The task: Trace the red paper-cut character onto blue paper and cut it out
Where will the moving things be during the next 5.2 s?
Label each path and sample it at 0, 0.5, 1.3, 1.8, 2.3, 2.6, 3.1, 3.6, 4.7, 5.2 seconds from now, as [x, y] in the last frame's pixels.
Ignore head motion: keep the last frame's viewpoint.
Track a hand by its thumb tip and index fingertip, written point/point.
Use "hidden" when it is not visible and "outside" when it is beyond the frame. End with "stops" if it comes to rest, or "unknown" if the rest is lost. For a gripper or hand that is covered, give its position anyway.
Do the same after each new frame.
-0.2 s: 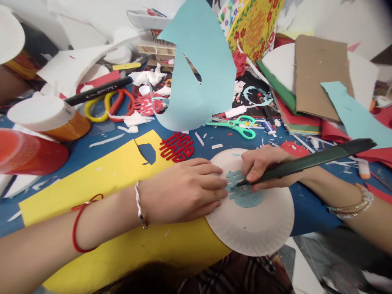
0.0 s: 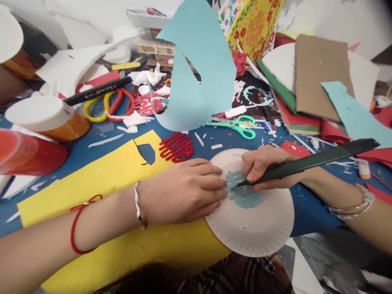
dark green craft knife: [303, 164] [307, 163] [305, 164] [304, 167] [307, 170] [308, 169] [313, 162] [315, 156] [310, 231] [299, 238]
left hand: [225, 203]/[227, 200] [225, 202]/[226, 199] [224, 205]/[228, 199] [224, 204]/[226, 199] [224, 204]/[225, 200] [224, 202]/[226, 199] [224, 202]/[226, 199] [224, 202]/[228, 199] [223, 202]/[233, 194] [225, 199]/[237, 189]
right hand: [253, 192]/[256, 187] [256, 190]/[262, 186] [253, 194]/[251, 186] [251, 197]/[248, 190] [253, 196]/[255, 193] [254, 195]/[256, 190] [258, 191]/[262, 187] [259, 186]/[257, 180] [254, 194]/[251, 194] [252, 196]/[249, 197]

